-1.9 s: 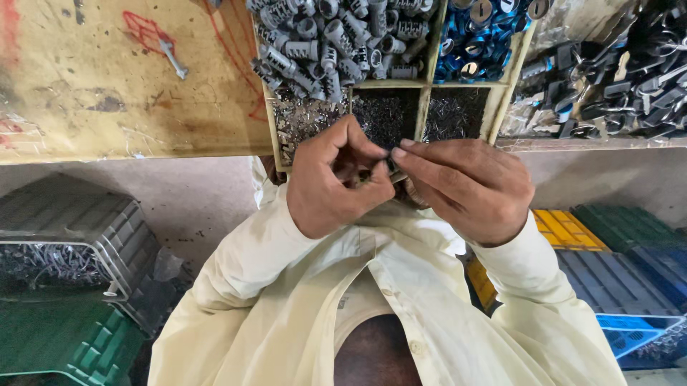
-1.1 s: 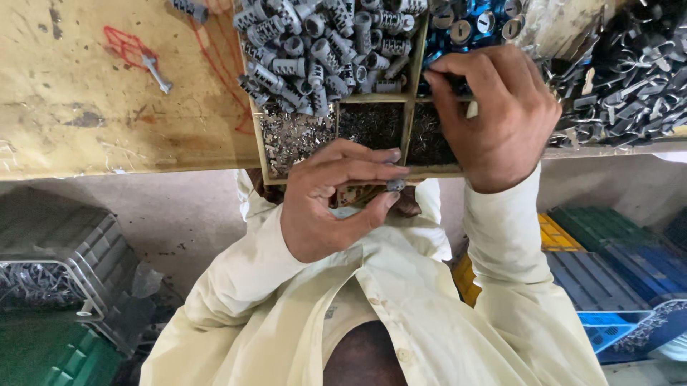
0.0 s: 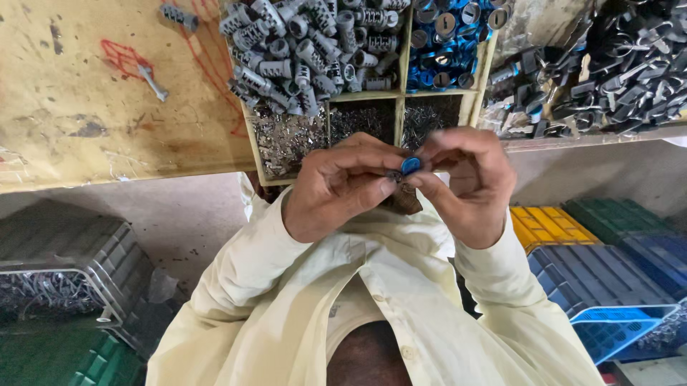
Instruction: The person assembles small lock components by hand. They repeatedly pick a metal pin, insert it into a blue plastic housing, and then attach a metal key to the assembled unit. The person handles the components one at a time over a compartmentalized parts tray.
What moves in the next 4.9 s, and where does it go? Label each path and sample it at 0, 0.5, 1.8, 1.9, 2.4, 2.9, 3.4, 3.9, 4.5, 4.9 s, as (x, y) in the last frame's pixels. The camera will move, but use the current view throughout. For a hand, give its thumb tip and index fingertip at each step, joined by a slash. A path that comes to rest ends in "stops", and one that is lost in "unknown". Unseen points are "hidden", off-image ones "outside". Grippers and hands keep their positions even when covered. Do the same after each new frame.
grey lock cylinder: (395, 176) (392, 216) (492, 145) (557, 97) hidden hidden hidden hidden hidden hidden
blue lock cap: (410, 165) (401, 216) (506, 146) (576, 101) hidden hidden hidden hidden hidden hidden
black-headed key: hidden hidden (514, 146) (589, 107) hidden hidden hidden hidden hidden hidden
small metal lock plate: hidden hidden hidden hidden hidden (287, 175) (341, 173) (375, 176) (367, 176) (377, 181)
left hand: (388, 186)/(405, 164) (388, 229)/(404, 204) (501, 163)/(501, 122) (496, 178)/(495, 112) (300, 167)/(295, 157) (291, 189)/(289, 167) (335, 179)/(333, 163) (357, 181)/(366, 167) (357, 189)/(357, 166) (365, 183)/(361, 171)
right hand: (415, 175)/(428, 155) (414, 214)/(421, 197) (510, 147)/(524, 147) (576, 120)/(592, 107) (366, 155)/(362, 139) (368, 153)/(354, 141) (376, 167)/(372, 149) (386, 176)/(389, 165) (375, 181)/(393, 167) (397, 188)/(396, 172)

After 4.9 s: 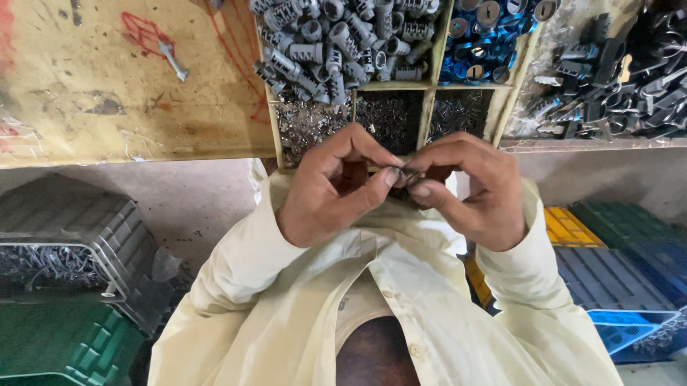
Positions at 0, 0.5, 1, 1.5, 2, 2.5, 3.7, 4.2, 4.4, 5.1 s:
small metal lock plate: (403, 175) (400, 182) (396, 169) hidden hidden hidden (431, 156) (417, 162) (417, 175) (354, 166)
thin metal pin: hidden hidden hidden hidden hidden hidden (438, 160) (422, 165) (421, 174) hidden
left hand: (391, 176)/(387, 164) (391, 193)/(386, 176) (390, 185)/(381, 165) (507, 343)/(543, 346) (452, 228)/(486, 217) (455, 196)/(455, 173) (416, 162)/(433, 160) (409, 169)/(414, 163) (405, 186)/(406, 175) (354, 178)/(360, 165)
right hand: (421, 183)/(422, 167) (411, 182)/(419, 169) (411, 172)/(437, 161) (443, 137)/(451, 133) (444, 143)/(452, 136) (469, 167)/(483, 161) (439, 158)/(456, 165) (431, 175)/(443, 171) (421, 184)/(443, 177) (391, 161)/(390, 143)

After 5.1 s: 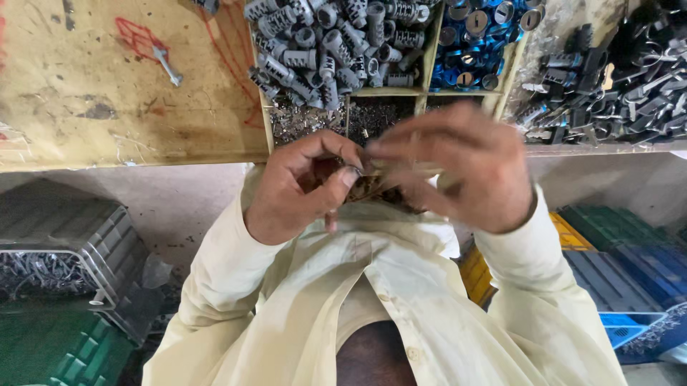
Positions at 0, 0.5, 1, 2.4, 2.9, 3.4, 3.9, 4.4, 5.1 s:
grey lock cylinder: hidden (419, 184) (395, 177) (421, 168) (414, 165) (432, 226) (516, 147) (513, 129) (527, 125)
blue lock cap: hidden hidden hidden (444, 150) (432, 166) (445, 230) (530, 148) (528, 132) (543, 129)
left hand: (354, 180)/(360, 168) (387, 185)/(380, 176) (380, 186)/(365, 174) (409, 188)/(429, 155) (398, 182)/(413, 148) (433, 251)/(453, 220) (516, 165)/(540, 134) (515, 148)/(530, 117) (532, 142)/(546, 117)
right hand: (390, 164)/(390, 146) (426, 191)/(438, 166) (406, 178)/(412, 163) (460, 134)/(474, 133) (436, 170)/(453, 161) (454, 229)/(451, 209) (593, 120)/(616, 114) (561, 96)/(571, 90) (585, 128)/(607, 122)

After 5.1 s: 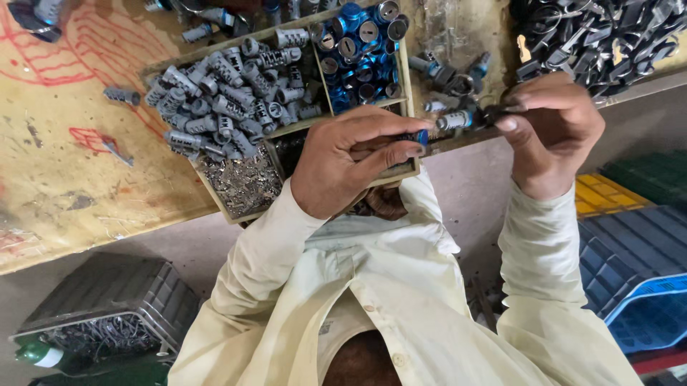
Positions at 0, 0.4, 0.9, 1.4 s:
grey lock cylinder: (407, 137) (420, 133) (410, 143) (427, 140)
blue lock cap: (423, 137) (436, 132) (427, 144) (435, 139)
grey lock cylinder with blue cap: (455, 120) (445, 110) hidden hidden
black-headed key: (495, 114) (451, 132) (442, 150) (447, 128)
left hand: (414, 153)/(425, 124) (434, 149)/(438, 120) (429, 154)/(424, 136) (424, 158)/(434, 122)
right hand: (495, 113)/(512, 103) (471, 134)/(466, 131) (433, 153)/(448, 153) (458, 141)/(457, 137)

